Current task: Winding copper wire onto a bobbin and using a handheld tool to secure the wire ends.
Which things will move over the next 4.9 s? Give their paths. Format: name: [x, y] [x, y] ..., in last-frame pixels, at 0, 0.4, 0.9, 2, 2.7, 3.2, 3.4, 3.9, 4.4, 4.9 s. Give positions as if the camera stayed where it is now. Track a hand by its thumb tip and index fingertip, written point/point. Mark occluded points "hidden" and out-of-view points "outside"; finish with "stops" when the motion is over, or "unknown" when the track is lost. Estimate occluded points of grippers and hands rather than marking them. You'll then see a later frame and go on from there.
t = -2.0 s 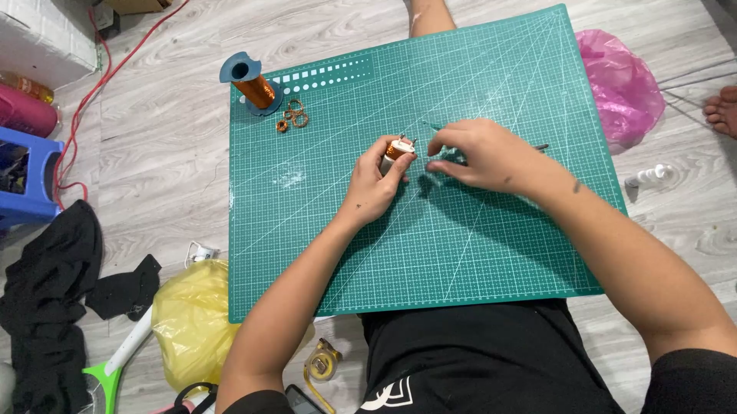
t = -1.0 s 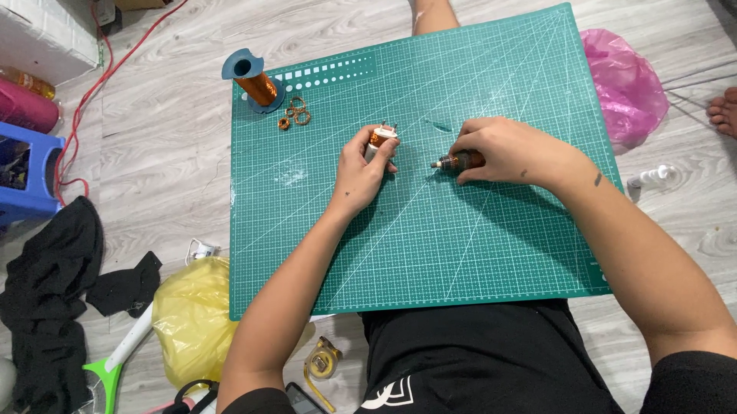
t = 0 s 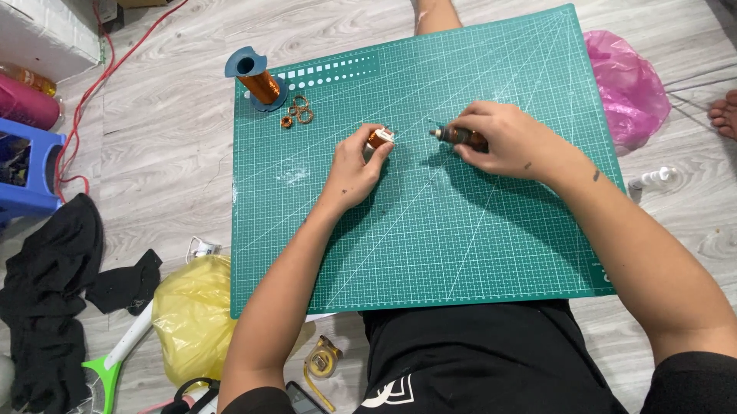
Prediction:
white plug adapter wound with copper wire: [379, 139] [381, 153] [342, 121] [320, 118] [274, 111] [248, 102] [243, 102] [212, 109] [199, 114] [222, 114]
motor armature with copper windings: [466, 137] [465, 137] [459, 145] [469, 103] [465, 137] [466, 161] [469, 161] [466, 160] [471, 145] [486, 89]
left hand: [389, 145]/[392, 138] [391, 159]/[400, 152] [351, 121]/[357, 113] [329, 121]/[334, 113] [286, 102]/[292, 94] [255, 94]/[258, 86] [250, 93]/[253, 86] [215, 97]/[220, 91] [202, 101]/[204, 97] [227, 103]/[234, 105]
right hand: [459, 149]/[457, 129] [460, 151]/[459, 124] [460, 158]/[450, 137] [470, 108]/[459, 93] [446, 156]/[446, 109] [457, 182]/[454, 145] [461, 185]/[464, 152] [456, 180]/[460, 147] [472, 160]/[468, 137] [485, 105]/[487, 88]

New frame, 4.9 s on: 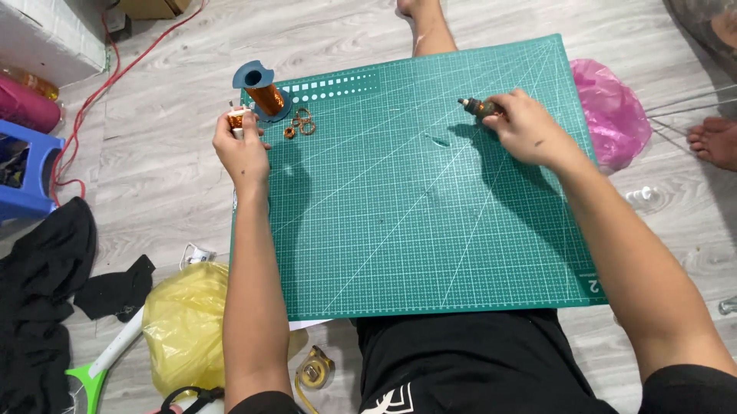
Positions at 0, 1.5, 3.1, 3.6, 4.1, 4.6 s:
white plug adapter wound with copper wire: [238, 121] [238, 122] hidden [139, 183] [411, 143] [414, 175]
motor armature with copper windings: [488, 109] [532, 100] [509, 103] [526, 92] stops
right hand: [487, 124]/[489, 109] [509, 121]/[549, 109] [517, 115]/[510, 87] [477, 122]/[463, 86] [431, 163]/[430, 145] [440, 168]/[436, 166]

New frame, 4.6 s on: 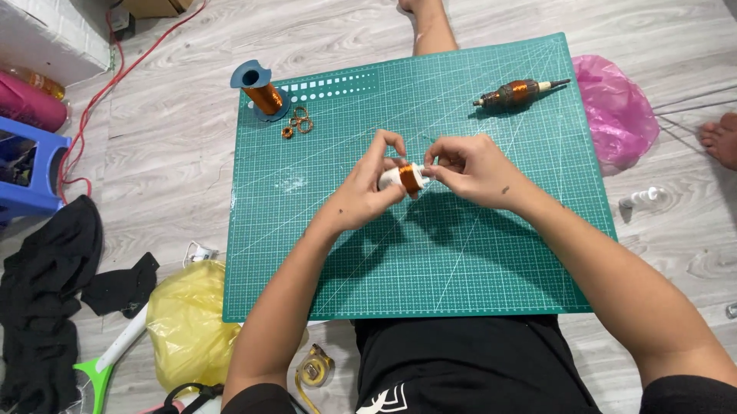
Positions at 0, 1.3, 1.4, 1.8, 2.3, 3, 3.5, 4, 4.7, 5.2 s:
white plug adapter wound with copper wire: [404, 178] [408, 182] [414, 198] [391, 150] [413, 188] [409, 195] [390, 156] [409, 180] [411, 193] [404, 162]
left hand: [400, 188]/[406, 151] [412, 186]/[415, 165] [418, 200]/[424, 182] [392, 155]/[389, 137] [414, 193]/[417, 178] [411, 198]/[417, 185] [395, 158]/[395, 141] [409, 186]/[411, 171] [410, 197]/[416, 183] [408, 162]/[404, 148]
right hand: [432, 170]/[428, 168] [437, 174]/[427, 170] [437, 166]/[430, 167] [424, 191]/[427, 190] [434, 165]/[441, 166] [433, 165]/[434, 167] [422, 187]/[421, 184] [429, 171]/[436, 172] [434, 164]/[433, 162] [431, 175]/[424, 170]

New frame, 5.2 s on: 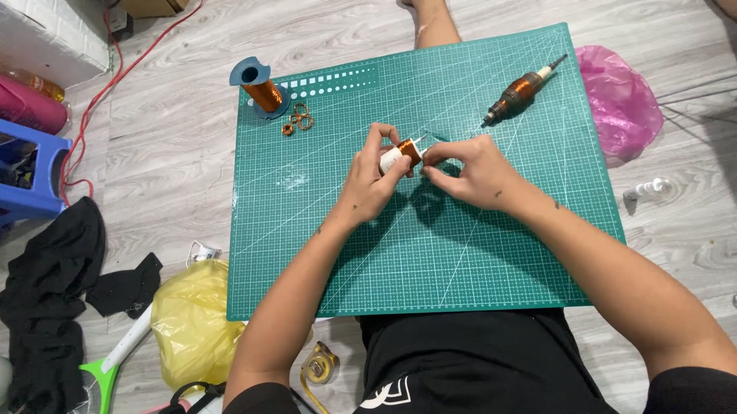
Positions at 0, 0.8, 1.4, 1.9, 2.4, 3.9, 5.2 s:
white plug adapter wound with copper wire: [402, 156] [414, 187] [403, 153] [403, 176] [410, 189] [385, 145] [376, 138]
motor armature with copper windings: [521, 92] [521, 92] [521, 92] [521, 92] [521, 92] [428, 156] [423, 180]
left hand: [406, 156]/[401, 142] [415, 191]/[417, 176] [404, 156]/[416, 144] [402, 175]/[414, 163] [412, 199]/[406, 182] [396, 144]/[400, 140] [394, 129]/[393, 136]
right hand: [430, 169]/[422, 164] [431, 162]/[433, 160] [427, 165]/[427, 163] [427, 169]/[423, 163] [419, 174]/[420, 170] [419, 171]/[405, 153] [416, 199]/[407, 166]

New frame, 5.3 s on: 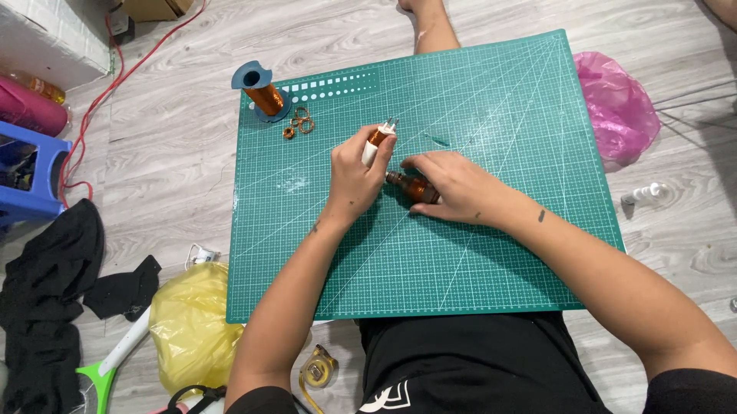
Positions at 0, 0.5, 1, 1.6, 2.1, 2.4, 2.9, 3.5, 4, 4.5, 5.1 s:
white plug adapter wound with copper wire: [377, 140] [375, 127] hidden hidden [11, 77] [46, 186] [87, 184] [381, 144] [391, 154] [418, 194] [399, 150]
motor armature with copper windings: [419, 189] [393, 212] [378, 166] [499, 117] [497, 151] [513, 98] [510, 76] [519, 80] stops
left hand: [395, 133]/[394, 138] [395, 124]/[390, 109] outside outside [23, 56]/[41, 52] [50, 165]/[64, 161] [82, 174]/[107, 163] [400, 143]/[402, 142] [402, 149]/[410, 157] [420, 194]/[416, 171] [403, 152]/[392, 141]
right hand: [413, 209]/[407, 165] [380, 231]/[393, 173] [399, 194]/[421, 132] [435, 188]/[425, 120] [507, 164]/[485, 141] [509, 114]/[508, 88] [504, 92]/[498, 53] [469, 102]/[460, 67] [424, 166]/[420, 167] [426, 176]/[428, 176] [430, 179]/[428, 181]

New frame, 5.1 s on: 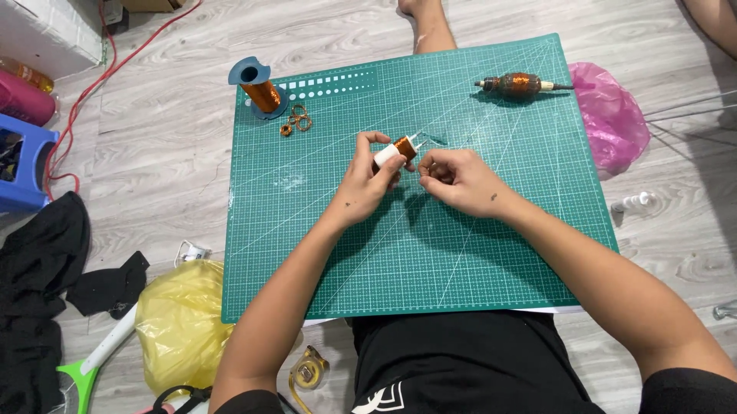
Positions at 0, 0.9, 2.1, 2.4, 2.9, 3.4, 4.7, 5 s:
white plug adapter wound with copper wire: [397, 152] [397, 155] [401, 169] [411, 198] [398, 162] [397, 183] [406, 177] [411, 170]
left hand: [401, 154]/[390, 142] [384, 142]/[393, 145] [389, 148]/[401, 155] [410, 176]/[410, 187] [383, 141]/[394, 149] [394, 156]/[402, 168] [401, 159]/[412, 179] [406, 156]/[420, 159]
right hand: [427, 181]/[425, 183] [419, 186]/[413, 185] [427, 175]/[422, 171] [438, 151]/[436, 151] [417, 181]/[414, 179] [421, 180]/[401, 166] [425, 170]/[407, 149] [419, 169]/[412, 154]

